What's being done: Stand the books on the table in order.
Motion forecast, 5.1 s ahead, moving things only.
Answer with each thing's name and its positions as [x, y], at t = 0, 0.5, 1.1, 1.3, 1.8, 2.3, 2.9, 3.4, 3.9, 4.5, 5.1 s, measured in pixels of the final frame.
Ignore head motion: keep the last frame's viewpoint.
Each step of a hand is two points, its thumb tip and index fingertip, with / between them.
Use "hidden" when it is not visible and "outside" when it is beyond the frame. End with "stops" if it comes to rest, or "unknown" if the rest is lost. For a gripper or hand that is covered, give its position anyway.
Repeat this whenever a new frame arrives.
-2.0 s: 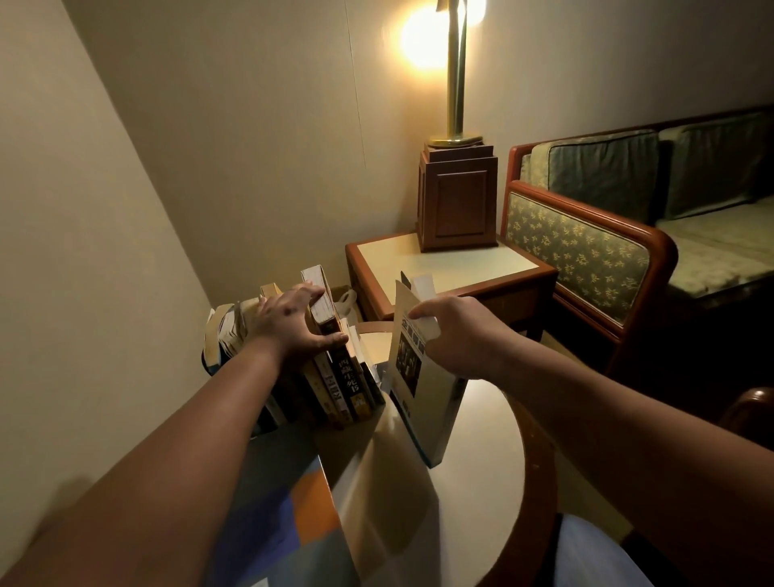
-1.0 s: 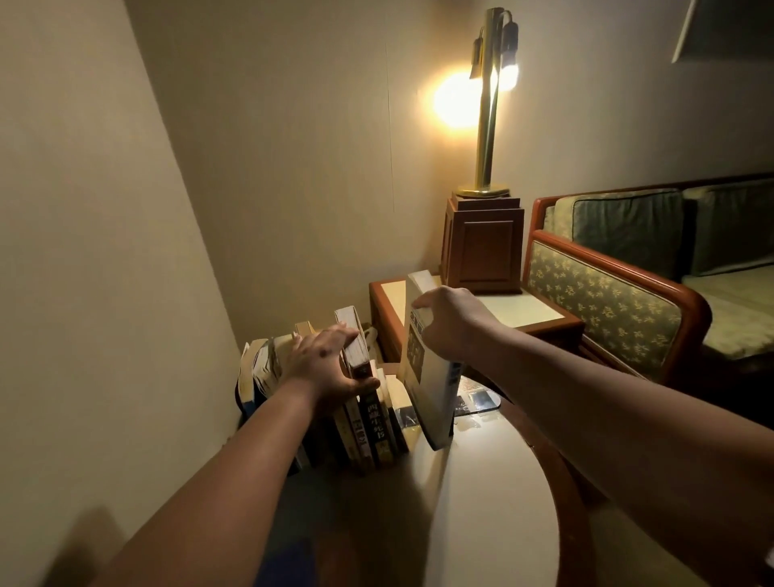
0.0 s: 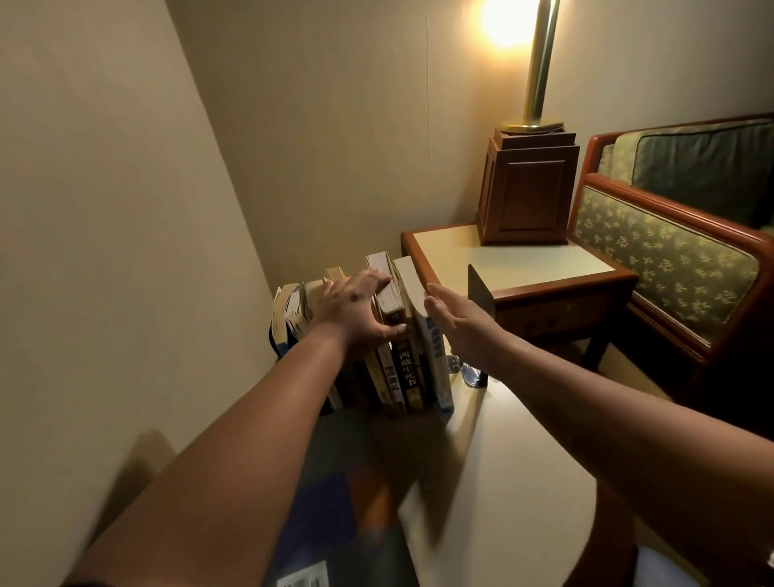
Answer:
gray paperback with blue and orange cover: [341, 502] [341, 502] [373, 527] [428, 517] [482, 516] [485, 511] [479, 545] [515, 499] [569, 395] [532, 440] [529, 420]
right hand: [424, 298]/[425, 283] [363, 487]/[364, 437] [404, 505]/[400, 449] [454, 496]/[450, 442] [505, 500]/[490, 441] [484, 450]/[488, 405] [495, 477]/[511, 437] [520, 417]/[526, 381] [562, 339]/[580, 306] [553, 399]/[516, 345] [528, 372]/[498, 347]

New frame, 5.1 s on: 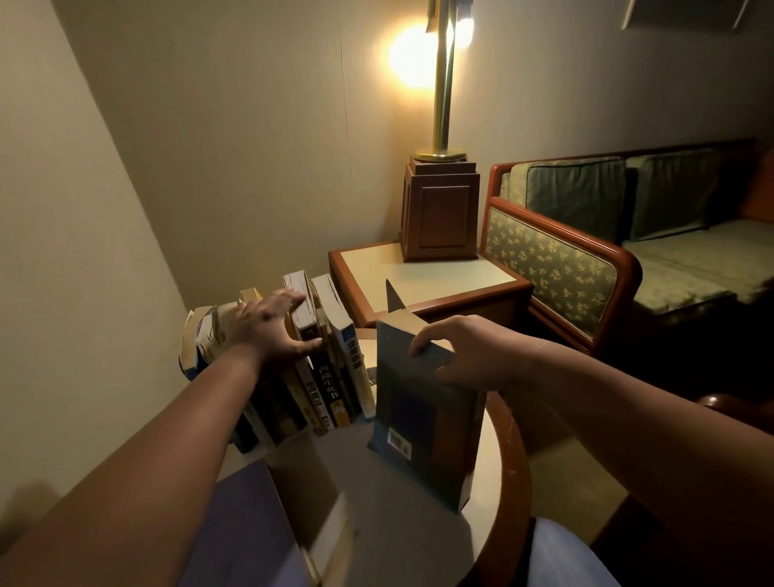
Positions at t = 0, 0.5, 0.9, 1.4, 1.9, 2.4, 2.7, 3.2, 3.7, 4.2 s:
gray paperback with blue and orange cover: [426, 411] [410, 382] [377, 348] [363, 340] [370, 339] [369, 344] stops
thick purple book: [246, 533] [246, 533] [246, 533] [246, 533] [246, 533] [246, 533] [246, 533] [246, 533] [242, 558] [269, 551]
left hand: [325, 339]/[303, 293] [322, 338]/[303, 294] [320, 339]/[303, 292] [322, 335]/[305, 292] [344, 338]/[332, 282] [358, 340]/[368, 297] [362, 333]/[370, 290] [355, 338]/[368, 290] [359, 337]/[363, 291] [362, 337]/[364, 292]
right hand: [432, 372]/[406, 352] [408, 346]/[384, 321] [368, 311]/[349, 296] [362, 296]/[355, 283] [390, 354]/[370, 355] [379, 333]/[359, 357] [375, 337]/[357, 354] [395, 404]/[387, 390] [264, 520]/[264, 470] [290, 533]/[284, 476]

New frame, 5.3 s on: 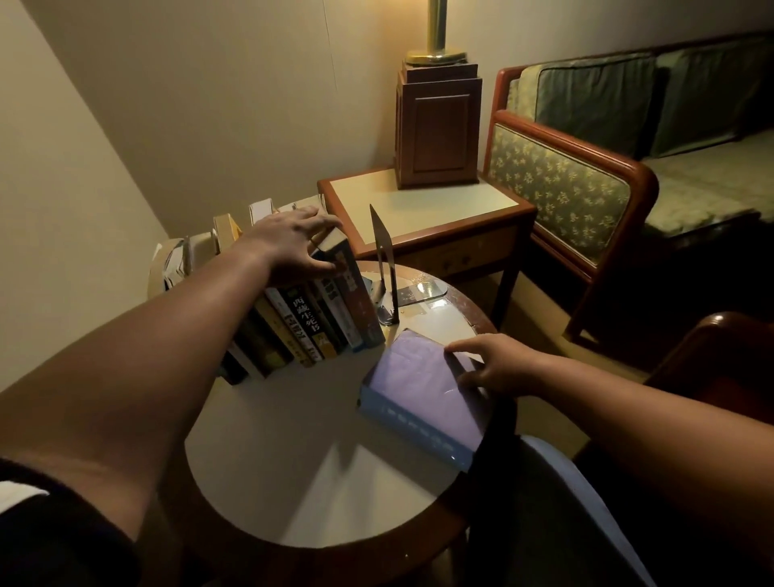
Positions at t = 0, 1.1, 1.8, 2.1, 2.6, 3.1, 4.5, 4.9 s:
thick purple book: [429, 397] [441, 365] [439, 344] [408, 378] [404, 385] [447, 389] [421, 316] [425, 332]
right hand: [461, 378]/[442, 346] [417, 369]/[376, 332] [441, 303]/[401, 284] [405, 374]/[399, 334] [406, 357]/[396, 318] [443, 345]/[402, 318] [412, 292]/[406, 249] [433, 307]/[446, 278]

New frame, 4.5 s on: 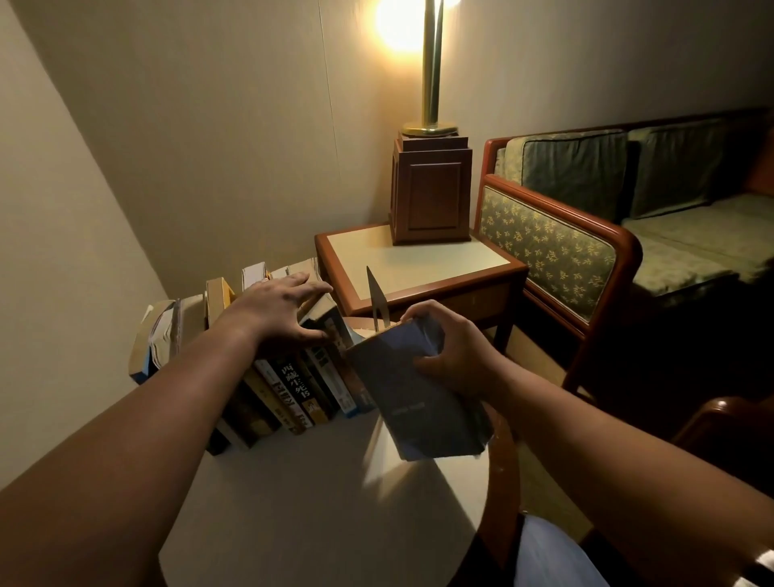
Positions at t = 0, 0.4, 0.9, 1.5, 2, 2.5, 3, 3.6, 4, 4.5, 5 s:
thick purple book: [418, 390] [421, 406] [425, 424] [418, 424] [396, 313] [356, 289] [349, 243] [340, 279] [352, 313] [356, 335] [366, 333]
left hand: [327, 333]/[332, 279] [327, 334]/[330, 281] [326, 336]/[330, 283] [326, 335]/[328, 282] [327, 337]/[329, 282] [326, 335]/[315, 283] [324, 334]/[316, 281] [320, 334]/[309, 283] [315, 337]/[307, 277] [315, 337]/[307, 278] [330, 333]/[327, 270]
right hand: [408, 361]/[403, 318] [430, 379]/[443, 348] [435, 406]/[406, 358] [414, 402]/[397, 375] [391, 296]/[386, 260] [329, 265]/[324, 236] [328, 219]/[318, 181] [320, 272]/[313, 239] [327, 297]/[337, 262] [345, 308]/[349, 310] [378, 360]/[374, 354]

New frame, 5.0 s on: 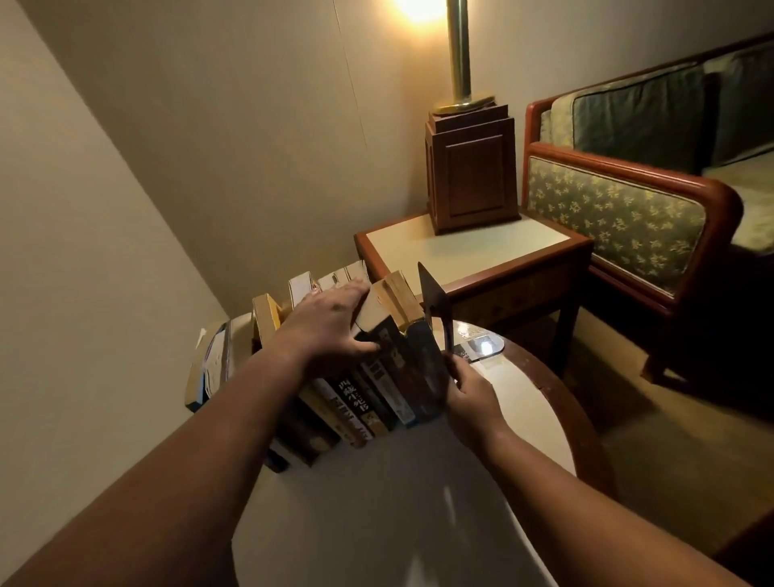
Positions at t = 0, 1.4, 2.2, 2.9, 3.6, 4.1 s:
left hand: [381, 344]/[370, 276] [342, 504]/[366, 443] [320, 453]/[354, 424] [295, 457]/[327, 413] [304, 461]/[335, 417] [341, 439]/[363, 393]
right hand: [435, 366]/[430, 359] [423, 402]/[466, 369] [383, 390]/[434, 375] [401, 407]/[461, 378] [399, 389]/[452, 364] [398, 396]/[445, 364]

